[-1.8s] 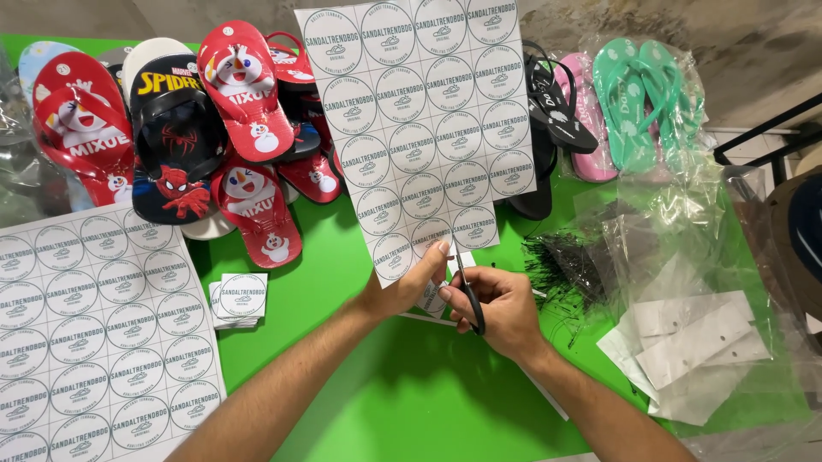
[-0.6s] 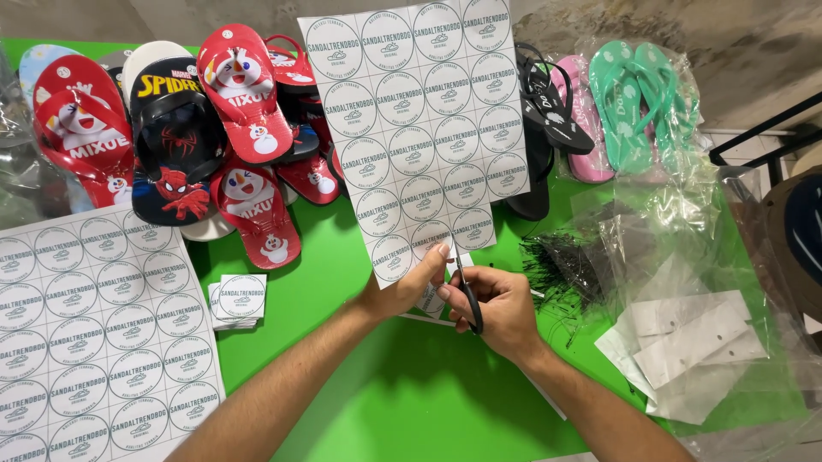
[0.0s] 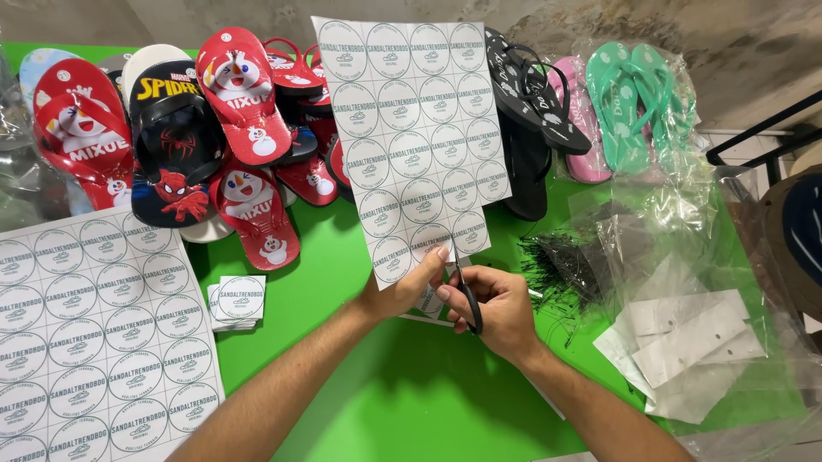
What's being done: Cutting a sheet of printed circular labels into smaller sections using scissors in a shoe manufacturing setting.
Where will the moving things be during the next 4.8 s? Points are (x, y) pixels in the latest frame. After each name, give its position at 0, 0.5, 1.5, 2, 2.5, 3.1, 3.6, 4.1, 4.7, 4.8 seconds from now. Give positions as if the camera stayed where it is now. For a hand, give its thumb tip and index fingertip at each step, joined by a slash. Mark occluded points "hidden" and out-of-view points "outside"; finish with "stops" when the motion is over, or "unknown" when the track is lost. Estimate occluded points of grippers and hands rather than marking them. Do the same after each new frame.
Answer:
notched sheet of circular labels: (414, 144) (413, 143) (426, 162) (426, 153) (426, 141) (432, 147) (434, 150) (433, 153) (434, 149) (433, 144)
black-handled scissors: (464, 287) (463, 287) (469, 283) (472, 276) stops
left hand: (451, 243)/(446, 279) (451, 249)/(451, 273) (445, 255)/(447, 247) (409, 221)/(425, 198) (435, 238)/(432, 219) (437, 240)/(437, 228) (435, 240)/(428, 224) (425, 231)/(415, 218) stops

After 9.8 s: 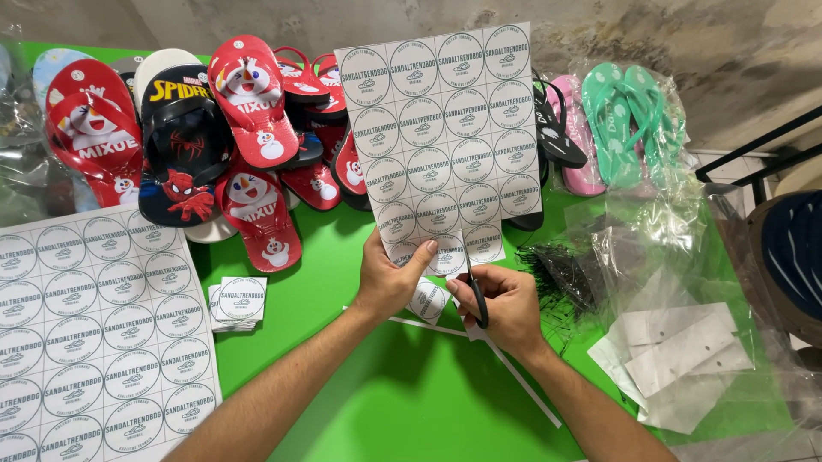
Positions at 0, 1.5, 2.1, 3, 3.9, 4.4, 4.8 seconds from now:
notched sheet of circular labels: (441, 144) (431, 147) (458, 169) (459, 167) (439, 146) (479, 180) (486, 195)
black-handled scissors: (471, 282) (507, 270) (522, 261) (484, 285) (467, 285) stops
left hand: (433, 242)/(424, 219) (418, 240)/(407, 220) (410, 240)/(417, 230) (438, 245)/(425, 239) (411, 232)/(397, 226) (429, 239)/(409, 215) (428, 242)/(415, 215)
right hand: (448, 285)/(454, 284) (479, 268)/(482, 260) (486, 259)/(503, 244) (452, 282)/(466, 265) (445, 296)/(457, 280) (448, 302)/(463, 288) (443, 300)/(457, 300)

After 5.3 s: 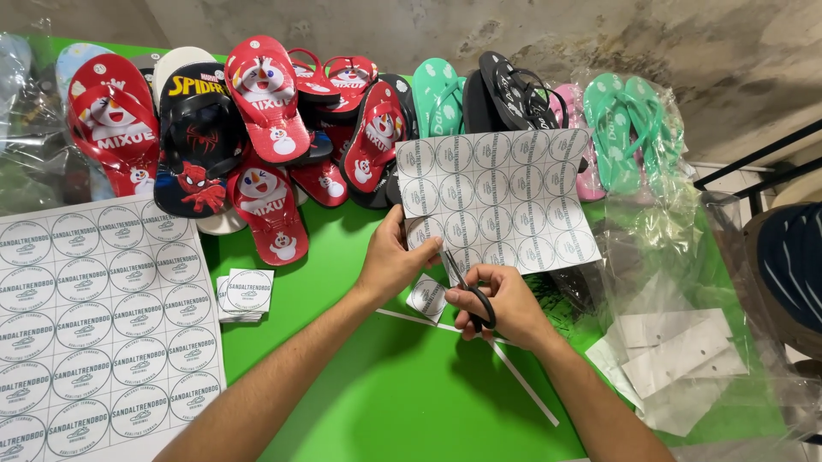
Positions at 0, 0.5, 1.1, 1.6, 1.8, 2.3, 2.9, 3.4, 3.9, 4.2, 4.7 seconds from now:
left hand: (440, 241)/(426, 224) (445, 244)/(429, 224) (444, 245)/(430, 227) (445, 243)/(431, 227) (444, 244)/(431, 227) (446, 246)/(431, 228) (447, 247)/(432, 229) (449, 248)/(434, 231) stops

